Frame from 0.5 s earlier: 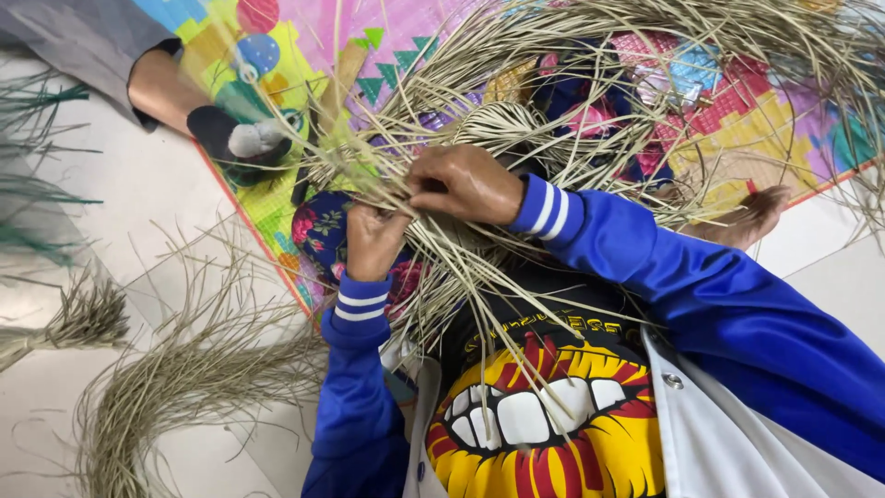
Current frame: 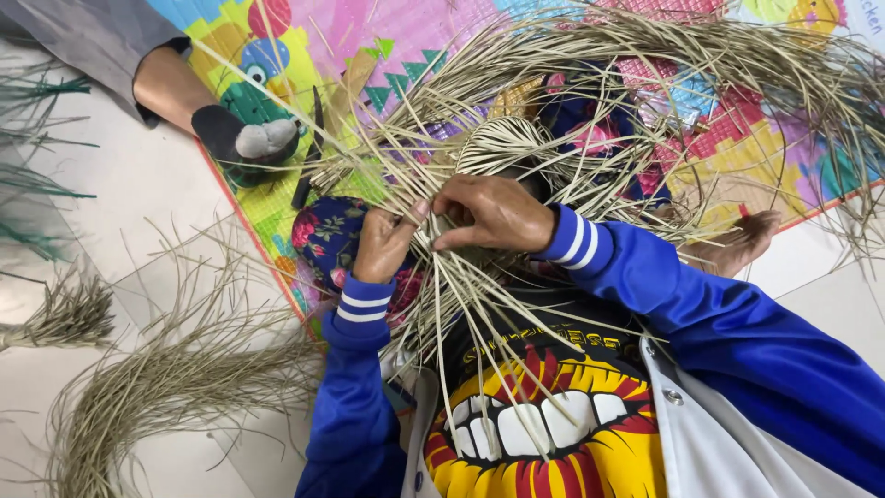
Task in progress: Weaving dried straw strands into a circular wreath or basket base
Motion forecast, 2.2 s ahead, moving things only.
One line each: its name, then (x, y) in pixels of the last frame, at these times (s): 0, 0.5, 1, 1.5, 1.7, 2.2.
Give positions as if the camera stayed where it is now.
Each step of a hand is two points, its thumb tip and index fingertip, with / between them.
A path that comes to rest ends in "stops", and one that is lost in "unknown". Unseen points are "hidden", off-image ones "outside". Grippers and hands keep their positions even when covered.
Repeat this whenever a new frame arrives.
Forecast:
right hand: (438, 239)/(440, 211) (438, 191)/(441, 182) (445, 188)/(435, 173) (478, 222)/(465, 192) (481, 222)/(476, 219) (459, 234)/(469, 209)

